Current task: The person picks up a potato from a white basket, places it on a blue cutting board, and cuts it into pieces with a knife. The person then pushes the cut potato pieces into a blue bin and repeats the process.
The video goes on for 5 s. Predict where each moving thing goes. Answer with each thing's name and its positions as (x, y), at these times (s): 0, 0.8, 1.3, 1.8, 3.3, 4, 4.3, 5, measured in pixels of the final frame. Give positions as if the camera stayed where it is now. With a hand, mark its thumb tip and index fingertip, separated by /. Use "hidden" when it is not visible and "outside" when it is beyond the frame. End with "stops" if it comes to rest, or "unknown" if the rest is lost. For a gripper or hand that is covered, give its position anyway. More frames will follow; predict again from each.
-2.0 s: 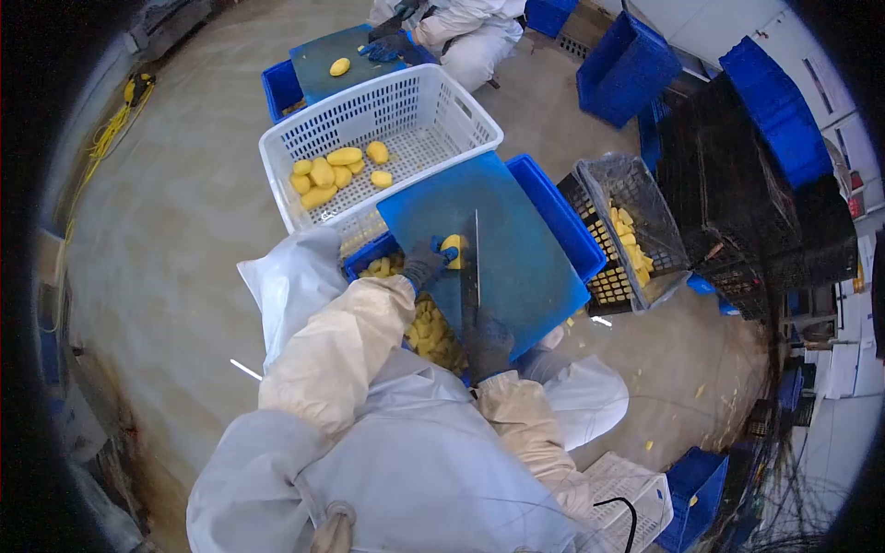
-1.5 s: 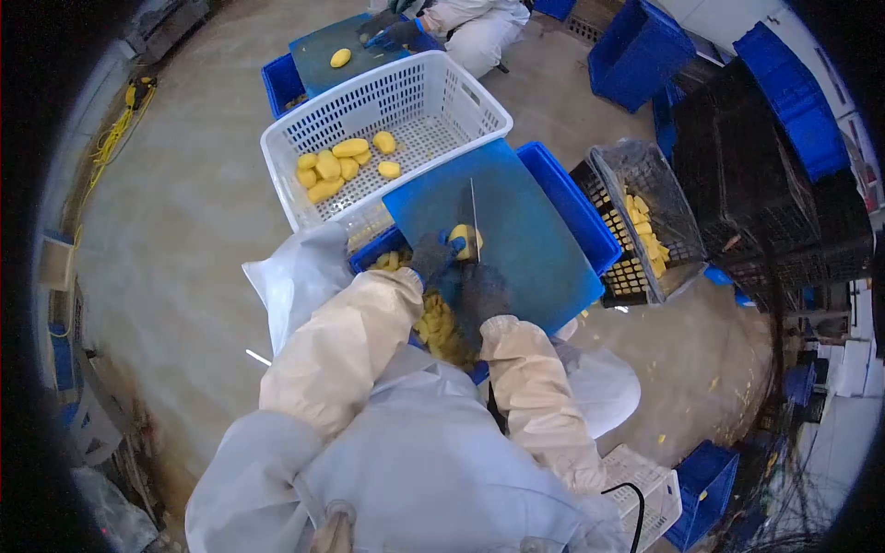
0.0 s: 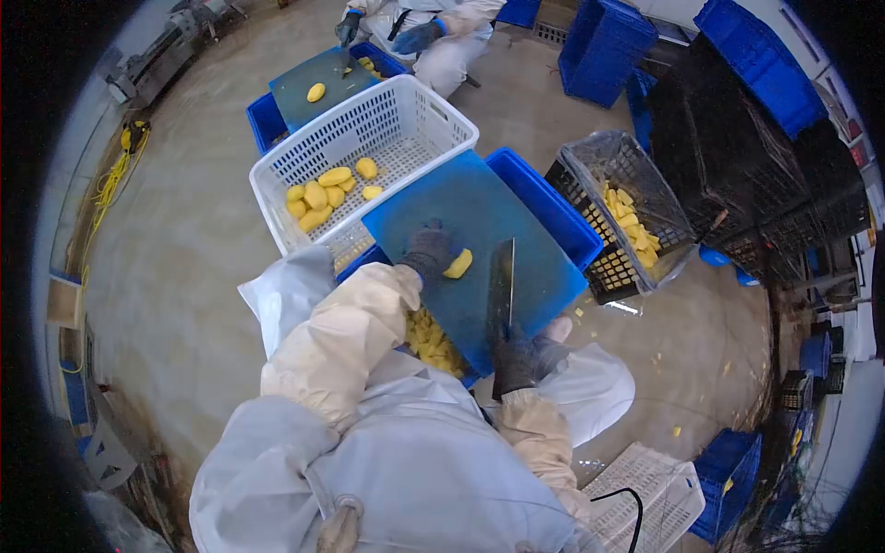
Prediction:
steel cleaver: (502, 290) (482, 285) (497, 292) (493, 292) (478, 265) (458, 277) (457, 269) (487, 260)
peeled potato: (455, 261) (454, 265) (450, 264) (460, 270) (472, 273) (469, 272) stops
left hand: (454, 252)/(451, 234) (436, 275)/(433, 251) (484, 281)/(481, 263) (445, 270)/(449, 247) (472, 273)/(465, 252) (450, 273)/(443, 259) (452, 274)/(444, 263) (453, 281)/(445, 256)
right hand: (498, 322)/(506, 325) (481, 325)/(492, 332) (487, 328)/(498, 330) (492, 329)/(502, 336) (480, 313)/(486, 309) (458, 318)/(469, 325) (451, 321)/(459, 316) (481, 306)/(492, 297)

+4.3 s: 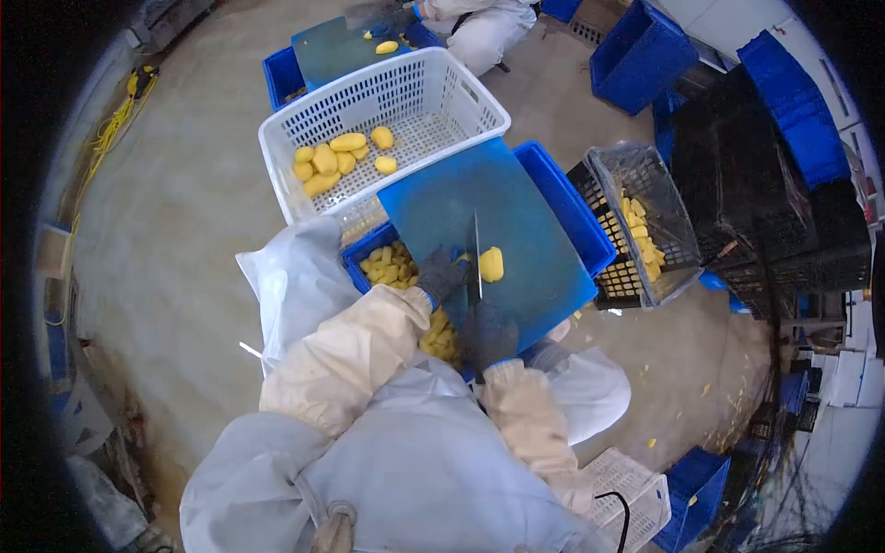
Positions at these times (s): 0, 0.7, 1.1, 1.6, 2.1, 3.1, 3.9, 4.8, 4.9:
steel cleaver: (476, 263) (508, 258) (517, 254) (502, 242) (481, 262) (481, 274) (482, 271) (431, 310) (427, 319)
peeled potato: (484, 264) (479, 266) (482, 266) (481, 264) (478, 256) (474, 258) (471, 260) (405, 314) (399, 316)
left hand: (467, 265)/(459, 252) (468, 273)/(462, 246) (470, 275)/(465, 243) (463, 284)/(461, 260) (468, 298)/(477, 281) (465, 309)/(470, 291) (462, 311)/(466, 295) (377, 245)/(376, 236) (377, 248)/(378, 237)
right hand: (464, 316)/(471, 311) (496, 304)/(507, 296) (531, 295)/(540, 291) (540, 274)/(548, 268) (529, 271)/(537, 264) (539, 275)/(533, 272) (524, 283)/(527, 280) (469, 349)/(472, 344) (466, 349)/(469, 344)

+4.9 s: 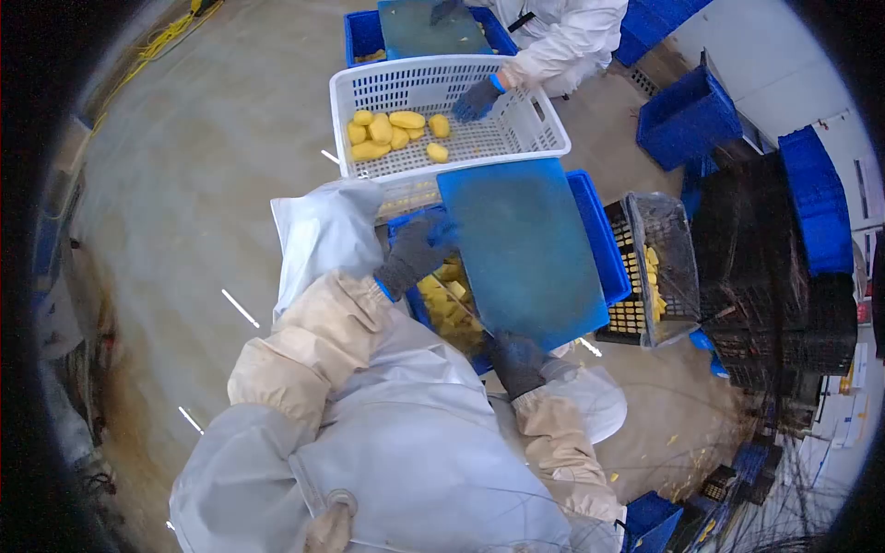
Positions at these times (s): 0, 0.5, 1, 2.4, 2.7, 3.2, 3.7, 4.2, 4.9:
steel cleaver: (463, 306) (464, 309) (521, 250) (525, 243) (525, 248) (529, 243) (552, 274) (552, 302) (544, 294)
peeled potato: hidden hidden (379, 189) hidden hidden (423, 139) (496, 242) (526, 279) (521, 278)
peeled potato: hidden hidden (405, 182) (415, 163) (421, 159) (445, 140) (532, 225) (477, 198) (477, 198)
left hand: (446, 224)/(447, 215) (458, 248)/(460, 239) (377, 150)/(375, 152) (409, 147)/(406, 147) (443, 144)/(441, 143) (465, 139)/(469, 143) (536, 236)/(536, 215) (532, 275)/(525, 254) (525, 277)/(515, 264)
right hand: (494, 342)/(496, 338) (509, 341)/(517, 338) (527, 284)/(522, 293) (530, 266)/(526, 274) (531, 270)/(531, 275) (533, 271)/(532, 275) (545, 304)/(545, 305) (539, 334)/(537, 336) (525, 333)/(528, 343)

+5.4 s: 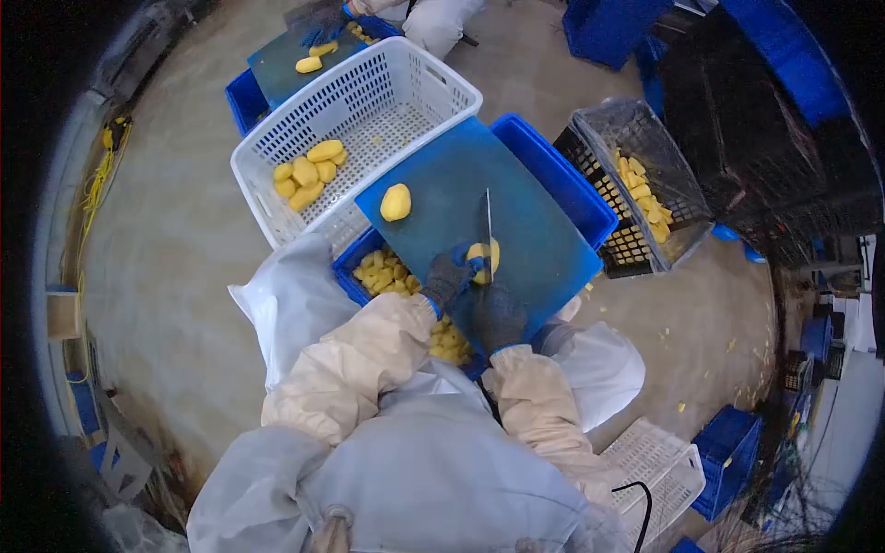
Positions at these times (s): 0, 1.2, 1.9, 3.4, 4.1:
steel cleaver: (487, 242) (546, 276) (506, 284) (494, 272) (494, 251)
peeled potato: (484, 260) (491, 268) (482, 280) (476, 280) hidden
left hand: (481, 260)/(471, 251) (505, 256)/(505, 242) (467, 284)/(465, 257) (481, 285)/(477, 260) (507, 251)/(503, 255)
right hand: (479, 296)/(488, 297) (529, 312)/(533, 307) (504, 329)/(514, 331) (486, 319)/(498, 322) (486, 322)/(497, 317)

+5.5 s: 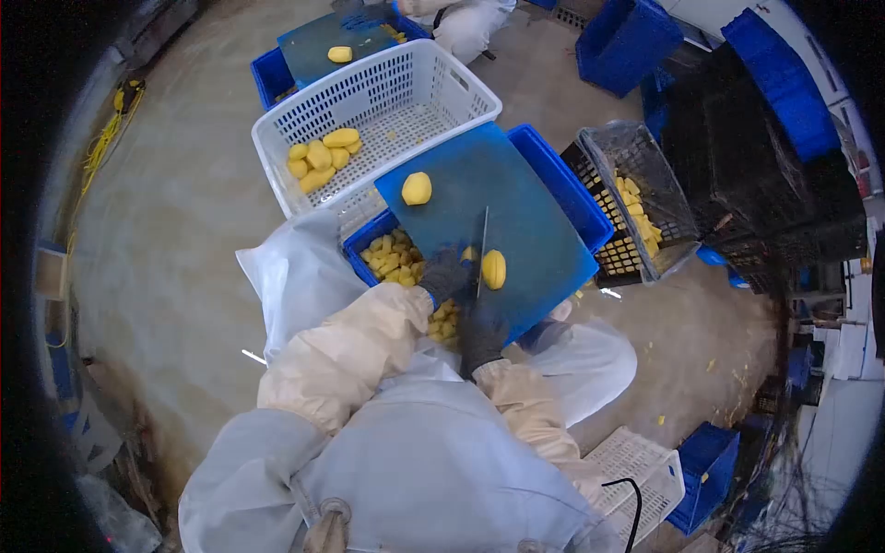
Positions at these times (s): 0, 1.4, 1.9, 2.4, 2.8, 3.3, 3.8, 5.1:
steel cleaver: (481, 256) (501, 248) (488, 263) (483, 261) (484, 276) (480, 276) (506, 245) (445, 280)
peeled potato: (487, 267) (483, 267) (482, 266) (482, 265) (482, 269) (482, 269) (481, 271) (413, 281)
left hand: (469, 259)/(460, 246) (464, 283)/(464, 266) (465, 295)/(469, 275) (467, 295)/(468, 274) (465, 307)/(469, 292) (465, 303)/(470, 288) (420, 254)/(417, 242) (416, 182)/(407, 174)
right hand: (465, 305)/(471, 301) (540, 271)/(552, 266) (541, 278)/(540, 272) (532, 274)/(531, 266) (537, 288)/(540, 285) (527, 284)/(531, 280) (527, 281)/(529, 274) (472, 332)/(477, 324)

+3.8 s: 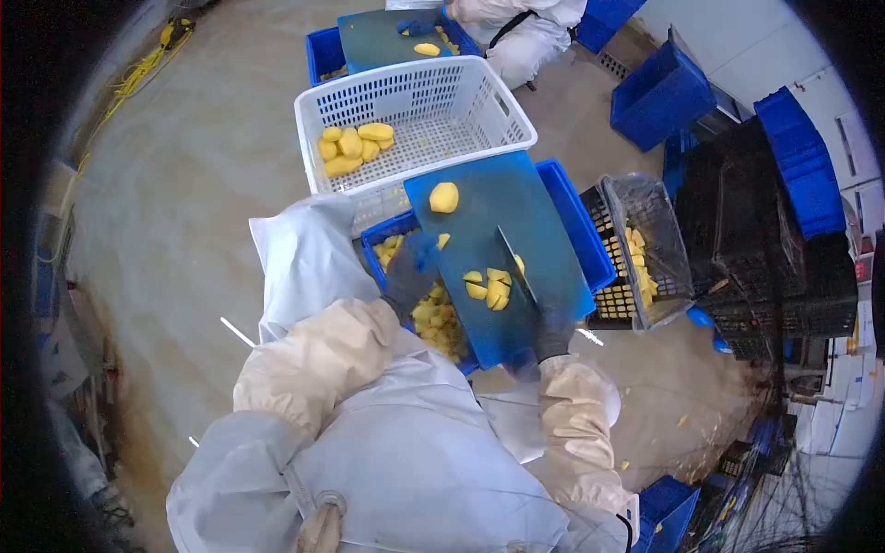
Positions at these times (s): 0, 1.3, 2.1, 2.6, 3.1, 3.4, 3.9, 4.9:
steel cleaver: (517, 268) (455, 289) (484, 259) (480, 250) (475, 237) (502, 260) (560, 295) (517, 286)
peeled potato: (489, 288) (423, 284) hidden hidden hidden hidden hidden hidden
peeled potato: (444, 198) (446, 198) (463, 246) (464, 246) (469, 245) (469, 246) (509, 272) (488, 282)
left hand: (439, 259)/(437, 247) (446, 191)/(438, 182) (464, 242)/(454, 227) (465, 244)/(455, 226) (469, 244)/(457, 225) (476, 246)/(459, 224) (499, 274)/(502, 248) (479, 274)/(479, 255)
right hand: (530, 305)/(534, 300) (470, 343)/(476, 337) (475, 307)/(482, 314) (475, 306)/(481, 303) (466, 289)/(471, 285) (484, 302)/(490, 301) (538, 324)/(543, 320) (508, 328)/(516, 330)

